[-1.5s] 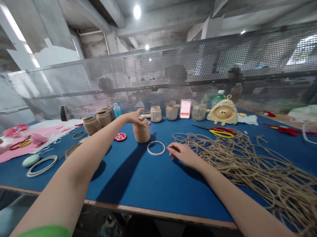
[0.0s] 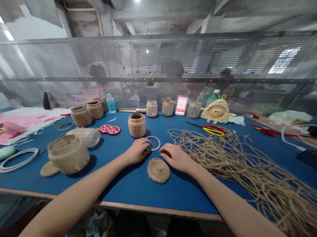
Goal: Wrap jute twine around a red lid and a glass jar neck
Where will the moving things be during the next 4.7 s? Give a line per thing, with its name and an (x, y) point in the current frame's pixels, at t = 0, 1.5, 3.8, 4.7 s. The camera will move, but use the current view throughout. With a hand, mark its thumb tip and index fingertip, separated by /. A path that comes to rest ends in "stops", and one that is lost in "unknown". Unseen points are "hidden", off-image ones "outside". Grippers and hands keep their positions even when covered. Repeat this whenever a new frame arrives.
small twine-wrapped jar: (137, 126) (137, 126) (107, 112) hidden
coiled twine lid: (158, 170) (144, 117) (106, 104) hidden
large twine-wrapped jar: (69, 155) (69, 155) (69, 155) (105, 122)
left hand: (149, 151)/(151, 150) (148, 152)/(151, 148) (149, 150)/(154, 140) unknown
right hand: (162, 154)/(159, 154) (142, 124)/(144, 109) (102, 115)/(112, 102) (93, 118)/(104, 100)

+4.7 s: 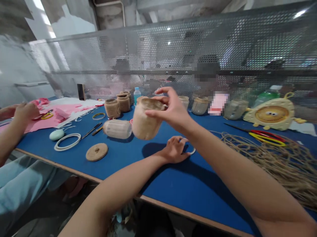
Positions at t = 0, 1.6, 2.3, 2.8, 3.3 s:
large twine-wrapped jar: (148, 118) (203, 149) (200, 144) (208, 140) (214, 137)
clear glass jar: (118, 129) (118, 129) (121, 131) (157, 140) (186, 158)
right hand: (146, 113)/(155, 94) (218, 152)/(207, 137) (215, 142)/(206, 141) (224, 139)/(213, 136) (234, 136)/(220, 133)

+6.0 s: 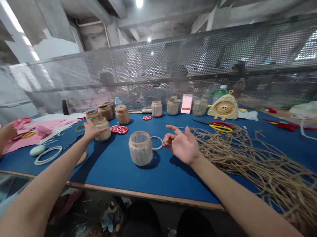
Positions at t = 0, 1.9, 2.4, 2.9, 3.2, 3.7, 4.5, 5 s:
twine lid with knob: (81, 159) (78, 143) (97, 113) (97, 117) stops
red lid: (122, 130) (122, 130) (122, 130) (123, 129) (122, 128) (122, 126) (115, 128) (115, 128)
thin white tape ring: (156, 143) (156, 143) (156, 143) (156, 143) (156, 143) (156, 143) (156, 143) (168, 129)
left hand: (108, 129)/(92, 119) (80, 141)/(75, 134) (102, 112)/(99, 110) (124, 126)/(120, 122) unknown
right hand: (185, 125)/(169, 127) (178, 126)/(164, 131) (176, 127)/(164, 134) (175, 129)/(163, 136) (176, 130)/(162, 136) (176, 130)/(163, 138) (173, 135)/(169, 134) (172, 137)/(170, 138)

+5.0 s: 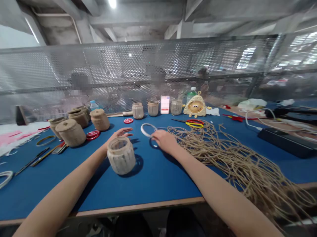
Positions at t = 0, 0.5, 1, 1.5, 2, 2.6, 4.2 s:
thin white tape ring: (149, 130) (170, 122) stops
loose bundle of jute twine: (218, 150) (218, 150) (218, 150) (218, 150) (224, 165) (236, 162) (250, 161)
left hand: (129, 135)/(133, 131) (106, 145)/(131, 133) (109, 170)/(108, 132) (125, 163)/(106, 136) (134, 162)/(122, 135) (138, 171)/(131, 149) (193, 152)/(190, 131)
right hand: (153, 138)/(152, 139) (182, 135)/(181, 129) outside (197, 191)/(188, 177) (225, 158)/(218, 162) (250, 113)/(250, 109) (255, 88)/(251, 90)

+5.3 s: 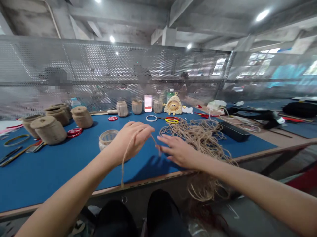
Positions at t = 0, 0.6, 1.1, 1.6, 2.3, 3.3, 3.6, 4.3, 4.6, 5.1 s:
clear glass jar: (110, 142) (110, 142) (110, 142) (110, 142) (110, 142) (110, 142) (110, 142) (112, 144) (116, 142) (130, 137)
loose bundle of jute twine: (199, 142) (211, 141) (205, 144) (206, 147) (197, 146) (193, 131) (189, 131) (192, 132) stops
right hand: (170, 153)/(157, 143) (223, 125)/(211, 126) (191, 124)/(185, 118) (122, 219)/(125, 215) (157, 138)/(157, 151) (135, 131)/(136, 136) (135, 132)/(135, 137) (135, 132)/(135, 137) (135, 130)/(137, 136) (138, 125)/(141, 132)

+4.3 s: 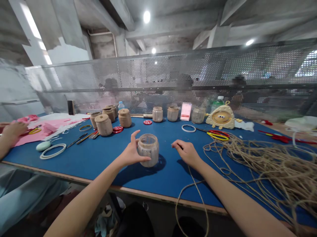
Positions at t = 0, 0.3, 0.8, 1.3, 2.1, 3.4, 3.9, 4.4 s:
clear glass jar: (148, 150) (152, 149) (167, 148) stops
loose bundle of jute twine: (267, 166) (268, 166) (269, 165) (269, 165) (263, 164) (258, 163) stops
left hand: (150, 159)/(140, 131) (155, 154)/(143, 130) (172, 156)/(159, 132) (169, 154)/(163, 139) (169, 153)/(162, 134) (165, 147)/(165, 136) (158, 139)/(162, 132) unknown
right hand: (173, 144)/(172, 149) (174, 142)/(174, 148) (178, 136)/(180, 145) (178, 136)/(180, 145) (169, 152)/(169, 138) (171, 146)/(168, 138) (177, 141)/(169, 140) (177, 155)/(167, 144)

